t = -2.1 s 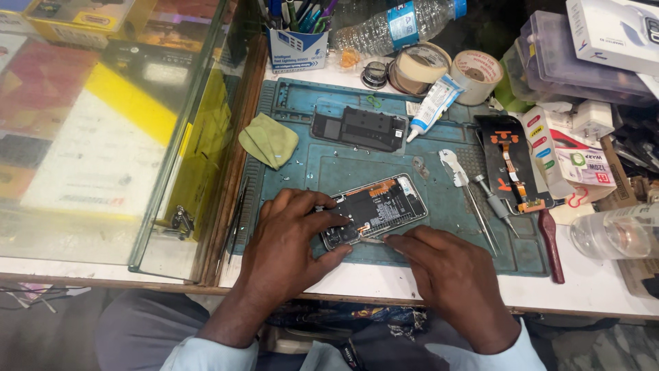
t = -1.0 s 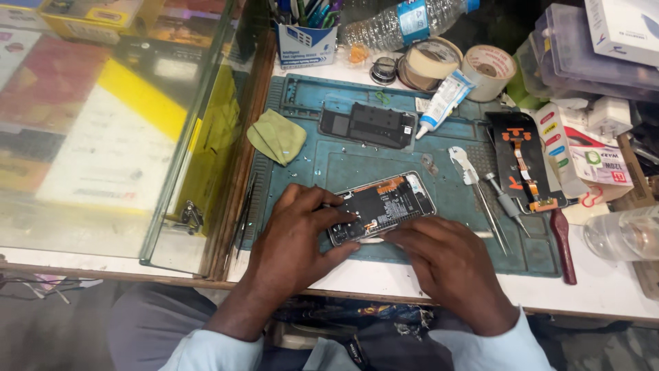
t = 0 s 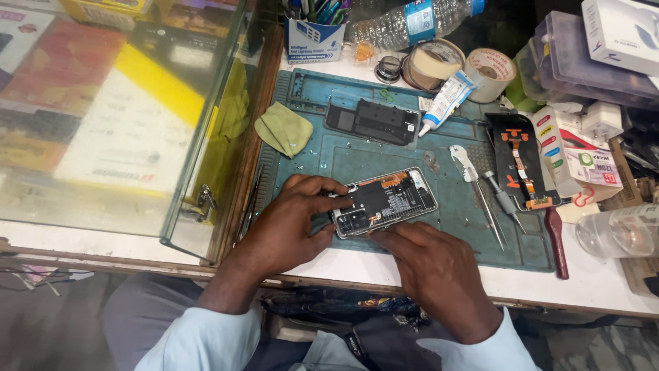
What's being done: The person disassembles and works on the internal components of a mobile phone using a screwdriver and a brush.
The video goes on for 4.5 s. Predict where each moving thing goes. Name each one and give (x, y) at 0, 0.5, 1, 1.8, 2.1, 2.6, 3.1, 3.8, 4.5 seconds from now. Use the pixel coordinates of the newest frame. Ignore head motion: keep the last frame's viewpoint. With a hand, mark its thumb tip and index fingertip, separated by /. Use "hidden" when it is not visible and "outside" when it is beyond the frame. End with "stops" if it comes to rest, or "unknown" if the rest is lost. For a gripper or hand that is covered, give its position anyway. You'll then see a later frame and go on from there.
opened smartphone: (383, 202) (382, 202) (384, 201) (388, 201) (397, 211) (400, 217) (401, 217) (399, 216) (395, 216)
metal pry tool: (373, 237) (363, 241) (360, 240) (360, 241) (377, 258) (372, 265) (376, 270) (431, 251) (434, 240)
small black camera cover: (352, 222) (352, 222) (352, 222) (352, 222) (352, 222) (352, 222) (402, 238) (417, 266) (421, 255)
left hand: (329, 234)/(350, 205) (331, 239)/(350, 208) (340, 240)/(353, 211) (352, 246)/(352, 196) (367, 262)/(365, 197) (373, 278)/(367, 207) (374, 274)/(370, 208) (373, 272)/(363, 197) (366, 275)/(353, 190)
right hand: (394, 251)/(375, 232) (388, 261)/(368, 239) (381, 267)/(368, 239) (376, 260)/(370, 241) (393, 276)/(389, 257) (397, 296)/(389, 262) (399, 289)/(384, 260) (405, 277)/(427, 256) (411, 266)/(432, 246)

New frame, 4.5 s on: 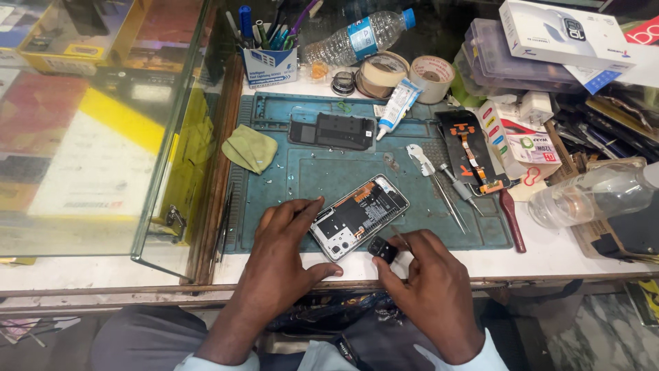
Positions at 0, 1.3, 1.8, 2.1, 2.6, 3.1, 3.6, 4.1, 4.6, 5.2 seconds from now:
opened smartphone: (358, 217) (355, 218) (355, 219) (354, 214) (353, 192) (323, 165) (320, 167) (319, 163) (307, 153) (306, 157)
metal pry tool: (402, 238) (378, 109) (374, 121) (372, 128) (431, 183) (437, 181) (444, 197) stops
small black camera cover: (383, 249) (368, 134) (338, 127) (341, 125) (341, 125) (341, 125) (341, 125) (341, 125) hidden hidden
red-handled brush: (511, 216) (511, 216) (511, 216) (511, 216) (511, 216) (511, 216) (511, 205) (566, 188) (455, 172) (440, 172)
left hand: (338, 276)/(318, 199) (343, 285)/(318, 206) (339, 271)/(317, 204) (335, 263)/(313, 200) (334, 223)/(304, 157) (313, 196)/(266, 124) (315, 203)/(266, 129) (316, 202)/(259, 125) (311, 195)/(237, 112) (309, 201)/(233, 120)
right hand: (379, 262)/(396, 241) (368, 149)/(373, 127) (345, 126)/(347, 103) (382, 156)/(381, 133) (437, 206)/(434, 179) (434, 195)/(433, 183) (506, 218)/(520, 204) (587, 189)/(603, 180) (445, 165)/(446, 158) (452, 160)/(451, 150)

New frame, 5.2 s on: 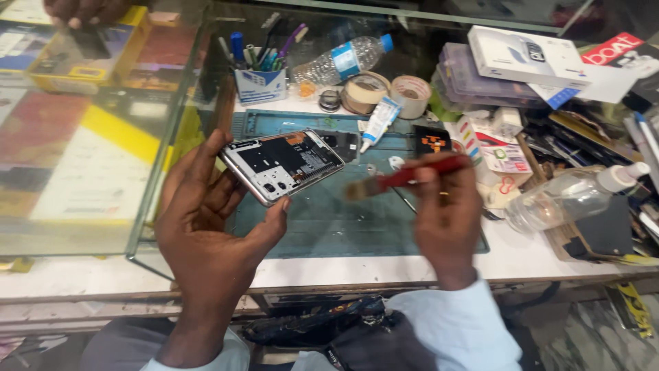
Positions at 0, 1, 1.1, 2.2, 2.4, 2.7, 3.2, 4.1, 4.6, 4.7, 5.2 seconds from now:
opened smartphone: (282, 165) (277, 157) (268, 154) (277, 149) (279, 152) (277, 150) (290, 155) (312, 197) (337, 212) (336, 213) (336, 221)
red-handled brush: (404, 177) (350, 207) (374, 197) (339, 185) (349, 164) (356, 149) (345, 181) (440, 158) (482, 170) (469, 163) (437, 141)
left hand: (285, 205)/(216, 132) (280, 195)/(206, 121) (273, 191)/(192, 118) (279, 191)/(198, 112) (281, 194)/(201, 114) (279, 192)/(201, 120) (290, 198)/(216, 119) (298, 233)/(255, 165) (314, 235)/(295, 178) (312, 237)/(294, 178) (302, 255)/(299, 186)
right hand: (418, 168)/(418, 159) (382, 198)/(384, 188) (399, 194)/(402, 184) (359, 179)/(364, 170) (362, 167)/(365, 161) (340, 157)/(342, 148) (366, 166)/(368, 158) (477, 156)/(482, 150) (516, 178)/(525, 175) (491, 172)/(508, 167) (428, 154)/(435, 147)

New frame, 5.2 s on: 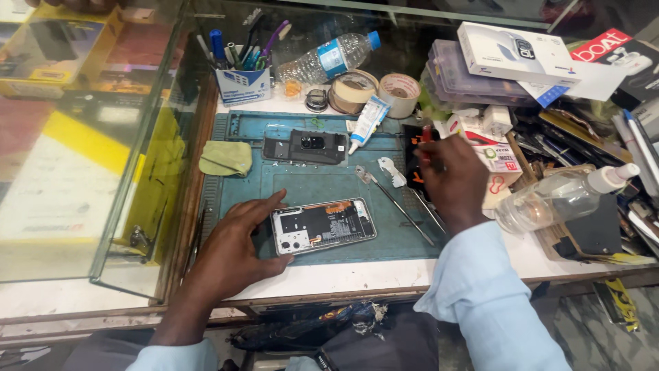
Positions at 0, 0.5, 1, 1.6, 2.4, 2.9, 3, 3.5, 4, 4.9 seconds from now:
opened smartphone: (323, 226) (324, 229) (327, 229) (328, 229) (322, 229) (323, 230) (323, 230) (324, 231) (328, 240) (327, 234)
red-handled brush: (426, 139) (406, 139) stops
grey precision screwdriver: (439, 212) (439, 212) (435, 204) (458, 211) (422, 191) (426, 188) (422, 189) (429, 200) (454, 196) (473, 192)
left hand: (288, 263)/(283, 189) (286, 263)/(288, 188) (288, 261)/(287, 187) (285, 261)/(287, 188) (281, 261)/(283, 197) (281, 262)/(286, 195) (281, 261)/(287, 195) (283, 262)/(279, 205) (283, 264)/(277, 224) (289, 260)/(282, 218)
right hand: (417, 152)/(425, 146) (451, 193)/(450, 188) (432, 209)/(446, 202) (475, 212)/(475, 204) (410, 201)/(425, 194) (410, 195)/(421, 192) (408, 196)/(421, 192) (425, 193)/(428, 188) (439, 184)/(439, 198) (459, 194)/(454, 191)

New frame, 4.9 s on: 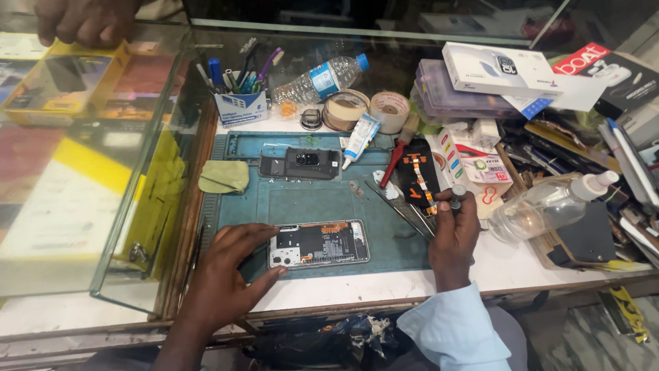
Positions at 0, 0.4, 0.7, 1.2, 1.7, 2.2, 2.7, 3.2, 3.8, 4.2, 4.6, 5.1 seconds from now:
grey precision screwdriver: (457, 198) (453, 195) (447, 194) (446, 196) (445, 200) (442, 201) (420, 201) (415, 220) (400, 233) (394, 249) (392, 248) (394, 238)
left hand: (281, 270)/(273, 230) (271, 261)/(270, 228) (272, 264)/(268, 231) (279, 274)/(270, 238) (280, 278)/(271, 248) (277, 271)/(270, 243) (290, 286)/(278, 230) (293, 278)/(274, 213) (289, 275)/(276, 215) stops
right hand: (446, 201)/(441, 198) (442, 202)/(441, 198) (436, 200)/(434, 198) (436, 203)/(433, 203) (436, 204)/(434, 204) (431, 205)/(431, 203) (413, 215)/(423, 200) (395, 237)/(412, 207) (386, 251)/(403, 211) (371, 262)/(397, 231) (374, 257)/(392, 230) (382, 249)/(390, 214)

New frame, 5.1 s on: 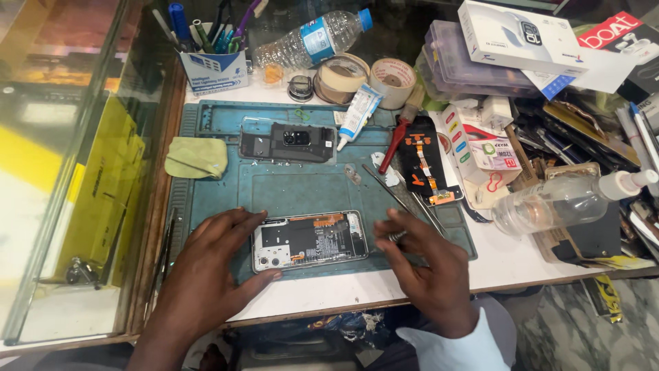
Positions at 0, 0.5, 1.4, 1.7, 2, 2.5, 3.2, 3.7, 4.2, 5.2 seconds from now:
grey precision screwdriver: (396, 237) (390, 233) (387, 236) (386, 234) (386, 231) (388, 234) (393, 229) (432, 208) (426, 199) (384, 208)
right hand: (382, 249)/(394, 210) (377, 252)/(388, 206) (393, 248)/(377, 205) (392, 249)/(377, 210) (384, 248)/(379, 210) (392, 248)/(376, 208) (380, 246)/(395, 191) (421, 215)/(434, 182) (419, 197)/(423, 190) (369, 217)/(379, 220)

